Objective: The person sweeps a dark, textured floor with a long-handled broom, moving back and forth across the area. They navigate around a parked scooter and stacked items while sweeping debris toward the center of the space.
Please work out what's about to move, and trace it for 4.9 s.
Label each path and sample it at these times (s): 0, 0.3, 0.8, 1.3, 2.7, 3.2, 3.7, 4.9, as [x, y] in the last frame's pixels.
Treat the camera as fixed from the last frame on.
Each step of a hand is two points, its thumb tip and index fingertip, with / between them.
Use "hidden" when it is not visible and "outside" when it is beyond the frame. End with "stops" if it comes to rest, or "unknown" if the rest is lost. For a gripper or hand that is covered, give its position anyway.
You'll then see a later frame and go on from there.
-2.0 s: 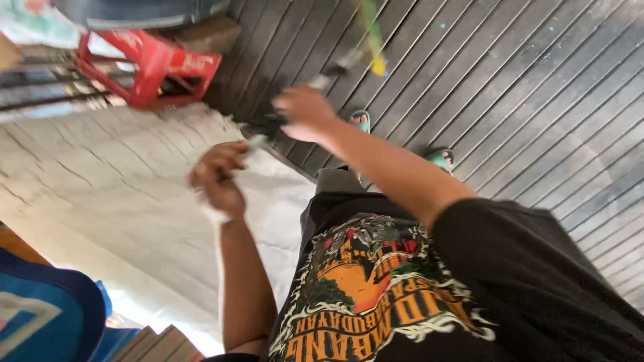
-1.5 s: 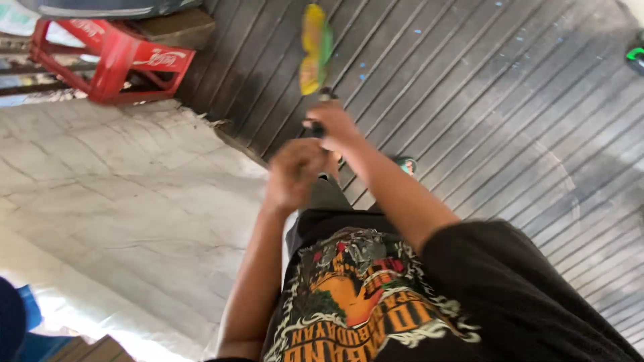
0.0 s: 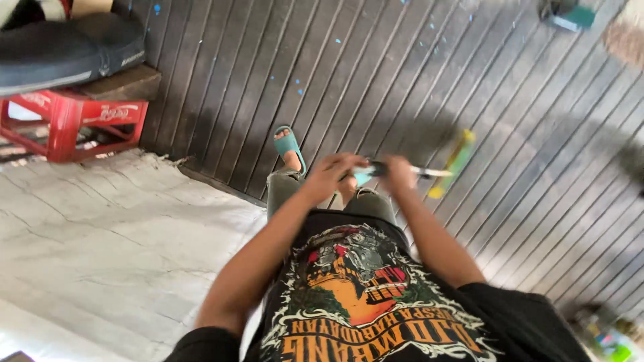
yellow and green broom: [421, 172] [244, 112] [55, 151] outside outside outside outside outside
left hand: [354, 182]/[367, 163] [189, 194]/[199, 196] outside/[19, 228] outside outside outside outside outside
right hand: [380, 181]/[385, 165] [235, 148]/[244, 145] [130, 183]/[123, 187] [84, 44]/[75, 41] outside outside outside outside

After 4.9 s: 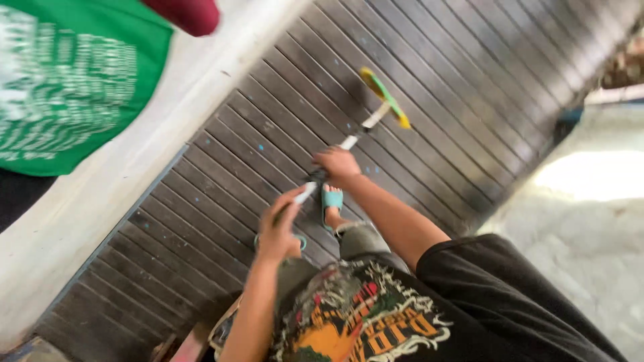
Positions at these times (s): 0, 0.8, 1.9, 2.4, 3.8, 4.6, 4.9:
yellow and green broom: [352, 141] [385, 128] [497, 24] outside outside outside outside
left hand: [298, 206]/[305, 205] [316, 168]/[326, 159] [469, 17]/[472, 18] [470, 10]/[466, 17] outside outside outside
right hand: [324, 173]/[317, 163] [350, 156]/[349, 146] [438, 69]/[438, 64] [403, 36]/[406, 37] outside outside outside

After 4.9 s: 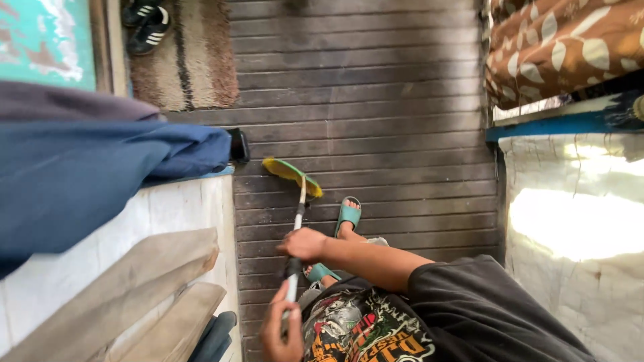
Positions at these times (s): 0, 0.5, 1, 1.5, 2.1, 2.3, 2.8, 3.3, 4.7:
yellow and green broom: [299, 219] [408, 116] [468, 241] [407, 276] outside outside outside outside outside
left hand: [298, 311]/[299, 310] [384, 158]/[387, 159] [442, 236]/[428, 259] [402, 234]/[405, 247] outside outside outside outside outside
right hand: [294, 257]/[287, 251] [377, 143]/[374, 138] [402, 254]/[409, 221] [371, 240]/[378, 232] [414, 326]/[428, 326] outside outside outside outside

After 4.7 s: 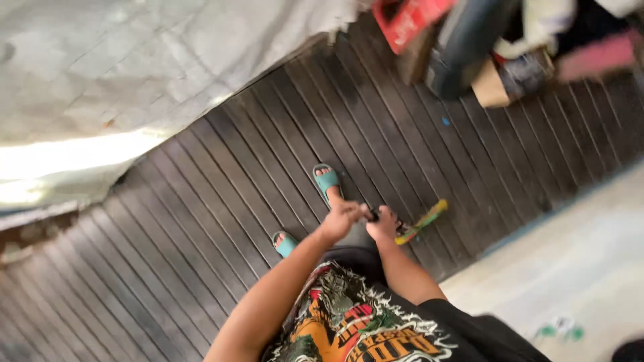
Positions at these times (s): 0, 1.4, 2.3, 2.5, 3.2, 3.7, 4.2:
yellow and green broom: [401, 227] [293, 152] [95, 304] [155, 247] outside [59, 266] outside
left hand: [368, 206]/[368, 216] [237, 204]/[251, 205] outside [105, 339]/[119, 327] outside outside outside
right hand: [370, 218]/[380, 210] [311, 162]/[301, 156] [156, 279]/[161, 262] [203, 235]/[200, 225] [48, 327]/[52, 320] [135, 250]/[129, 243] [71, 335]/[71, 327]

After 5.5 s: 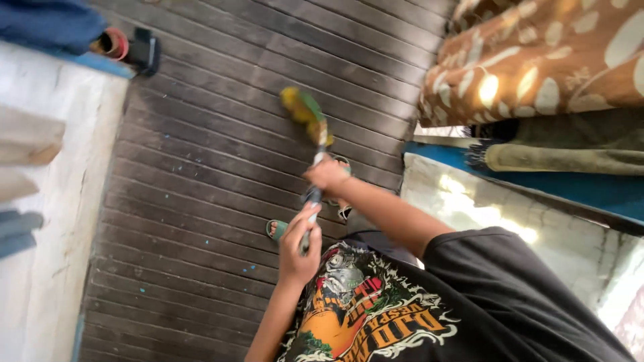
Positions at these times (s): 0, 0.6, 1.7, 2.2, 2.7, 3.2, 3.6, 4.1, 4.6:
yellow and green broom: [319, 157] [341, 131] [266, 37] outside outside outside outside outside outside
left hand: [317, 224]/[319, 230] [319, 217]/[324, 223] [272, 77]/[273, 68] outside outside outside outside outside outside
right hand: [313, 177]/[314, 179] [311, 171]/[313, 169] [280, 92]/[269, 83] [291, 29]/[284, 15] [171, 5]/[165, 1] outside outside outside outside

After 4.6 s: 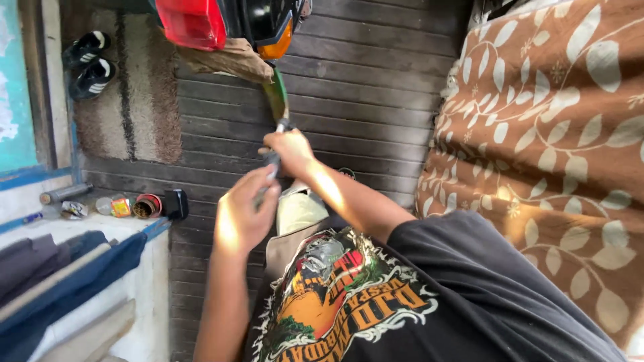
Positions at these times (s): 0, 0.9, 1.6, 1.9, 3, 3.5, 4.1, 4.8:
yellow and green broom: [281, 128] outside outside outside outside [365, 103] [283, 208] [81, 255]
left hand: [274, 189]/[276, 189] outside outside outside outside [327, 155]/[326, 152] [260, 287]/[255, 283] [35, 340]/[50, 340]
right hand: [269, 150]/[272, 151] outside outside outside [385, 43]/[385, 37] [358, 129]/[354, 115] [309, 208]/[299, 202] [130, 246]/[125, 244]

